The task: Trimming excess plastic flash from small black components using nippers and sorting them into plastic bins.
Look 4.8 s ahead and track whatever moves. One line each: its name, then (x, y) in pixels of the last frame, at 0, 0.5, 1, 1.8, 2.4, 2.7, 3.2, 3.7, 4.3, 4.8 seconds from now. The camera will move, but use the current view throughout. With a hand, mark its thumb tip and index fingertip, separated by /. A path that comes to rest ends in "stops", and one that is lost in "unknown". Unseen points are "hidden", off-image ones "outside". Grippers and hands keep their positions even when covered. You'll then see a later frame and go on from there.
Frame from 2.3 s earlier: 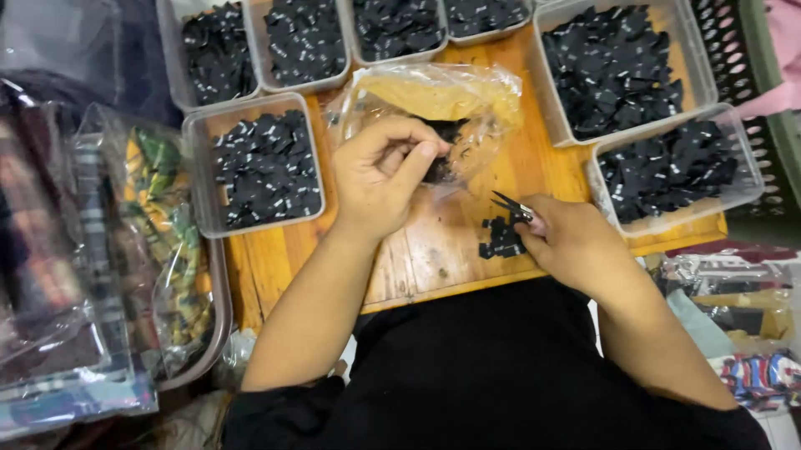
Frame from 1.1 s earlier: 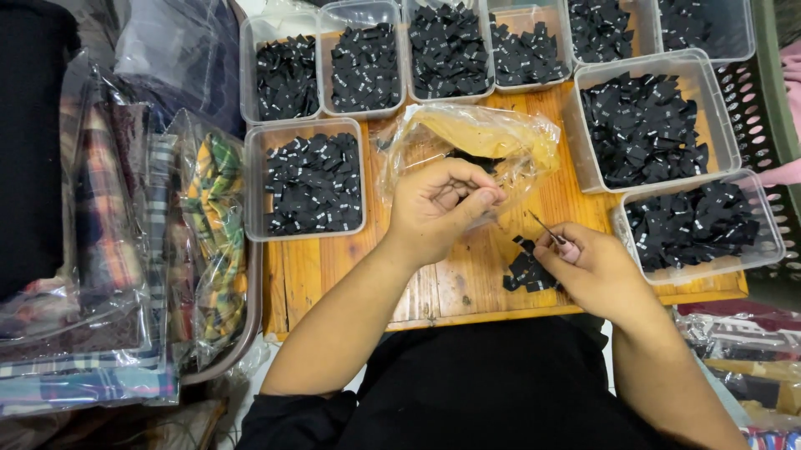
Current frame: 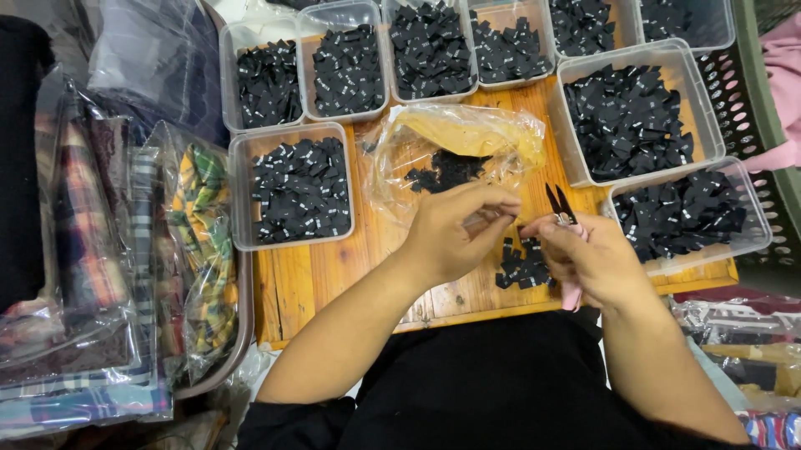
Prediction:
thread snips with pink-wrapped handle: (567, 225) (566, 210) (565, 212) (559, 204) (551, 210) (547, 208) (548, 200) (511, 208) (506, 209) (502, 207)
small black label piece: (519, 226) (526, 213) (506, 215) (498, 202) (493, 197) (493, 196) (495, 196) (488, 190) stops
left hand: (516, 215)/(524, 204) (507, 214)/(516, 216) (492, 211)/(511, 207) (502, 211)/(502, 184) (493, 202)/(488, 164) (488, 200)/(484, 162) (496, 203)/(491, 166) (485, 192)/(474, 158) stops
right hand: (545, 230)/(530, 232) (526, 221)/(522, 219) (523, 215)/(520, 214) (518, 203)/(516, 196) (509, 208)/(510, 197) (507, 208)/(506, 197) (508, 198)/(506, 193) (522, 211)/(507, 232) (515, 213)/(507, 231) (512, 210)/(503, 230)

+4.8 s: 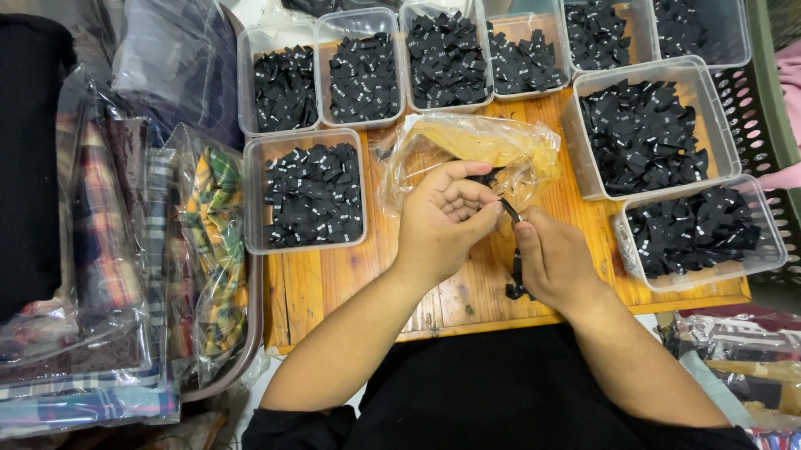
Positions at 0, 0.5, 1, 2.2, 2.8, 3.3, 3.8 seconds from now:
small black label piece: (503, 201) (500, 201) (483, 189) hidden hidden hidden hidden
left hand: (500, 205)/(486, 167) (497, 204)/(484, 171) (481, 194)/(478, 170) (488, 207)/(475, 172) (501, 209)/(505, 198) (495, 201)/(498, 193) (512, 213)/(515, 192)
right hand: (526, 222)/(515, 241) (532, 218)/(520, 246) (525, 218)/(516, 237) (500, 229)/(517, 216) (504, 240)/(519, 216) (522, 227)/(509, 226) (518, 234)/(510, 233)

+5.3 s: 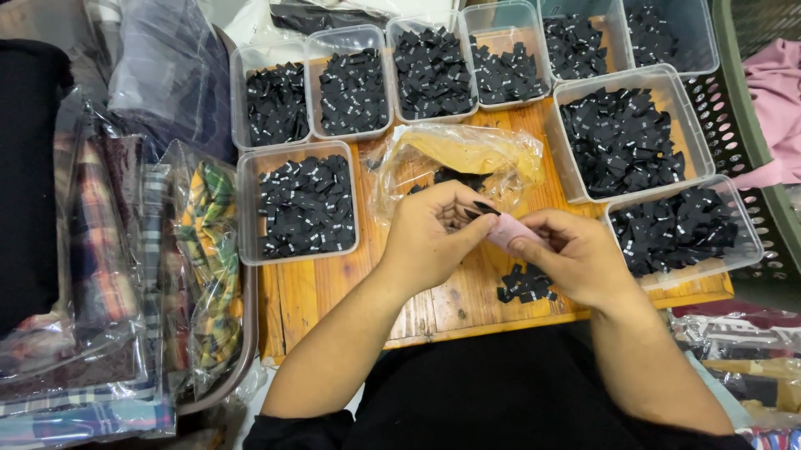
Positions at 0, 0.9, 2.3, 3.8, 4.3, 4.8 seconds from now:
thread snips with pink-wrapped handle: (503, 226) (511, 231) (515, 222) (516, 220) (520, 226) (611, 205)
left hand: (493, 214)/(493, 201) (501, 217)/(499, 207) (515, 235)/(510, 204) (516, 219)/(499, 201) (520, 229)/(510, 206) (504, 260)/(529, 251)
right hand: (513, 246)/(508, 226) (497, 247)/(508, 224) (518, 240)/(507, 225) (516, 228)/(506, 215) (521, 233)/(506, 241) (599, 209)/(592, 216)

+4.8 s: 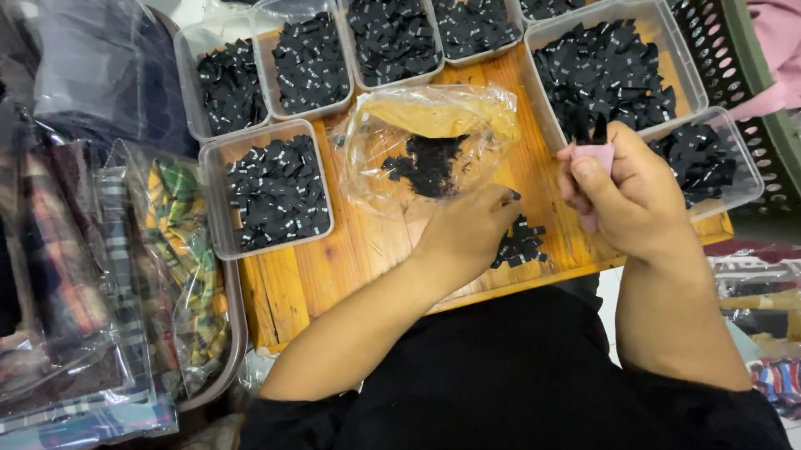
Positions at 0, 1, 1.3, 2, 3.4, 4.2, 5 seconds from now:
thread snips with pink-wrapped handle: (592, 154) (562, 181) (539, 188) (494, 191) (478, 190) (471, 185) (470, 182)
small black label piece: hidden (498, 187) (487, 190) (467, 172) (458, 171) stops
left hand: (487, 225)/(513, 212) (496, 193)/(496, 188) (492, 201)/(484, 178) (464, 175)/(462, 163) (453, 172)/(455, 169) stops
right hand: (578, 160)/(572, 168) (583, 169)/(530, 174) (549, 180)/(509, 188) (500, 197)/(487, 214) (482, 195)/(476, 208) (480, 183)/(482, 218) (481, 180)/(480, 215)

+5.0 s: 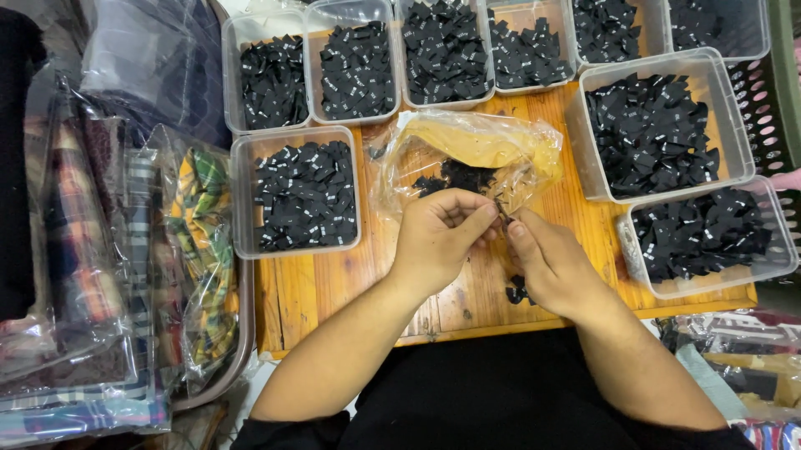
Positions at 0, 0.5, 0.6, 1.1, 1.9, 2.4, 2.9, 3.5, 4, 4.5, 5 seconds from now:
thread snips with pink-wrapped handle: (508, 219) (512, 217) (517, 216) (531, 213) (520, 219) (536, 210) (548, 214) (575, 212) outside (771, 15) (663, 181)
small black label piece: (496, 205) (496, 202) (497, 201) (478, 193) (489, 197) (487, 200) (498, 206) (524, 223) hidden hidden hidden
left hand: (495, 209)/(496, 206) (490, 203)/(494, 201) (489, 201)/(492, 194) (483, 199)/(481, 189) (485, 199)/(476, 180) (473, 194)/(477, 176) (489, 216)/(486, 185) (514, 233)/(504, 189) (509, 221)/(512, 198) (522, 252)/(519, 268) (487, 260)/(498, 264)
right hand: (521, 219)/(513, 252) (521, 216)/(517, 252) (524, 218)/(512, 252) (540, 213)/(520, 248) (533, 222)/(515, 249) (545, 211)/(526, 243) (529, 218)/(519, 213) (533, 214)/(538, 214) (735, 12)/(737, 23) (728, 24)/(731, 17) (611, 183)/(622, 149)

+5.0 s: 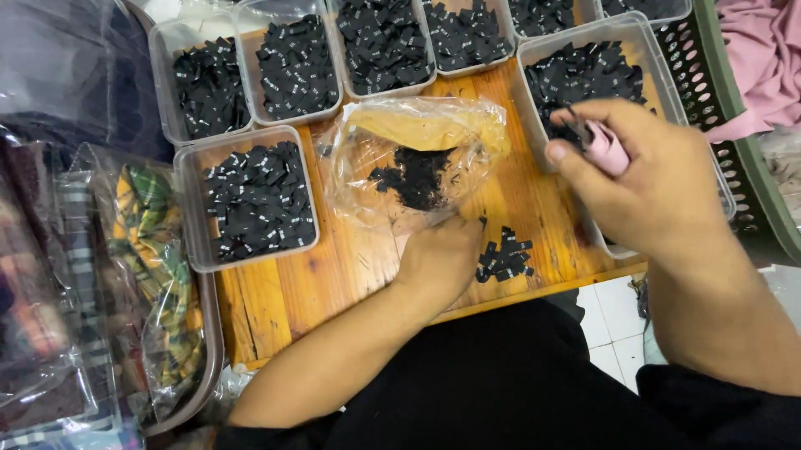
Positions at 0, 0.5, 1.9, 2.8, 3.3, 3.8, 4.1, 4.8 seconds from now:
thread snips with pink-wrapped handle: (598, 145) (531, 196) (476, 202) (474, 207) (476, 203) (487, 195) (489, 205) (476, 219)
small black label piece: (482, 222) (460, 185) (445, 186) (445, 189) (445, 186) (437, 175) (430, 168) (426, 168)
left hand: (454, 244)/(464, 246) (439, 199)/(455, 192) (440, 189)/(444, 183) (438, 189)/(443, 185) (442, 188)/(446, 184) (435, 184)/(439, 160) (423, 180)/(424, 153) (419, 175)/(418, 163)
right hand: (552, 153)/(559, 118) (499, 205)/(491, 192) (481, 202)/(479, 226) (474, 208)/(471, 224) (474, 205)/(477, 226) (493, 198)/(487, 219) (498, 198)/(476, 207) (475, 221)/(459, 244)

